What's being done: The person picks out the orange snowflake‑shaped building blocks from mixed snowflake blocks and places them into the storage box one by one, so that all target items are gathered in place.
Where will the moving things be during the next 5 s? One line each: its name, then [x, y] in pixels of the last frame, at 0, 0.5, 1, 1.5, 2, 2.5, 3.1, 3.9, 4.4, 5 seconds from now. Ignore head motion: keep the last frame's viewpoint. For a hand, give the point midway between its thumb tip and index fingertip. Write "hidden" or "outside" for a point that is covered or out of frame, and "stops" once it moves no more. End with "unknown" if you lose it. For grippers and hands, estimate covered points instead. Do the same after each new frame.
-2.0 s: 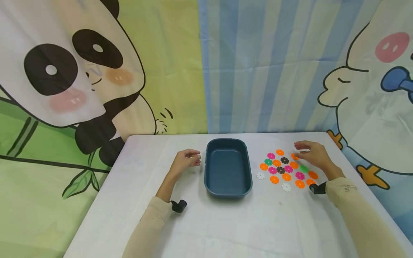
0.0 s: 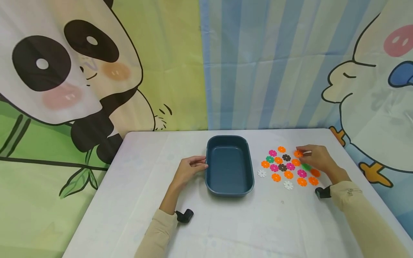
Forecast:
orange snowflake block: [298, 153] [286, 143] [249, 131] [223, 130] [213, 146] [215, 150] stops
right hand: [297, 155] [286, 144] [249, 131] [222, 131] [212, 145] [213, 151] [213, 151] [247, 129] [280, 146] [280, 149]

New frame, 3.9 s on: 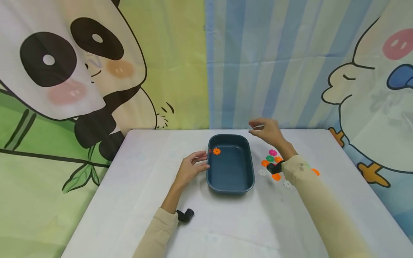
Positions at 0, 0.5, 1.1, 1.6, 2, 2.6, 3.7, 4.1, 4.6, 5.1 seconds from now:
orange snowflake block: [282, 149] [282, 149] [282, 149] [282, 150] [281, 150] [271, 140] [222, 135] [217, 146] [217, 155] [216, 158]
right hand: [248, 128] [280, 145] [280, 149] [280, 149] [279, 150] [270, 140] [221, 135] [215, 145] [214, 155] [214, 158]

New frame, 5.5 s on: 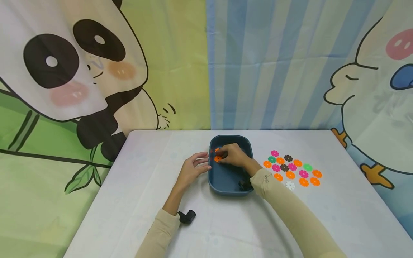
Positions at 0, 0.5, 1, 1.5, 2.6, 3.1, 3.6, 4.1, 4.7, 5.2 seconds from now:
orange snowflake block: [280, 161] [280, 161] [280, 161] [280, 161] [280, 161] [281, 160] [280, 160] [280, 159] [269, 151] [245, 150]
right hand: [215, 158] [218, 143] [251, 132] [274, 149] [278, 159] [277, 159] [277, 160] [279, 160] [268, 152] [245, 151]

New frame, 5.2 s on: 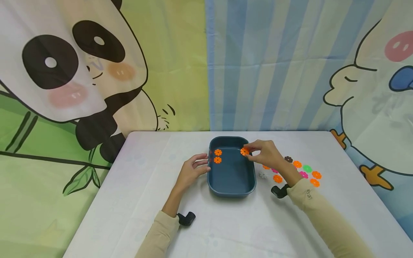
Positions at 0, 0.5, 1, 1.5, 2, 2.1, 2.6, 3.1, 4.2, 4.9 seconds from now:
orange snowflake block: [245, 151] [225, 158] [216, 165] stops
right hand: [244, 152] [224, 159] [215, 165] [214, 167] [215, 168] [215, 168] [216, 167] [219, 159] [296, 164] [296, 164]

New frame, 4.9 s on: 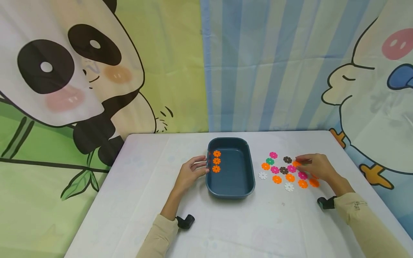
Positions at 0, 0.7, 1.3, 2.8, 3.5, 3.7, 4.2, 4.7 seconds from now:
orange snowflake block: [296, 163] [298, 164] [297, 164] [224, 163] [215, 173] [215, 175] stops
right hand: [296, 164] [296, 164] [297, 166] [224, 164] [214, 174] [213, 176] [213, 178] [224, 165]

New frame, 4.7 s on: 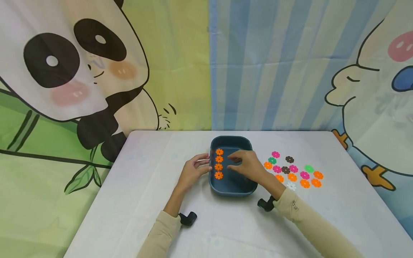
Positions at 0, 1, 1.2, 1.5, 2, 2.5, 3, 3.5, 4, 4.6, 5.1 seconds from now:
orange snowflake block: [268, 166] [268, 166] [268, 166] [268, 166] [267, 164] [269, 165] [268, 162] [255, 158] [231, 168] [216, 182] [217, 184]
right hand: [227, 164] [267, 166] [266, 167] [266, 166] [265, 164] [268, 168] [267, 163] [255, 160] [230, 169] [214, 183] [214, 185]

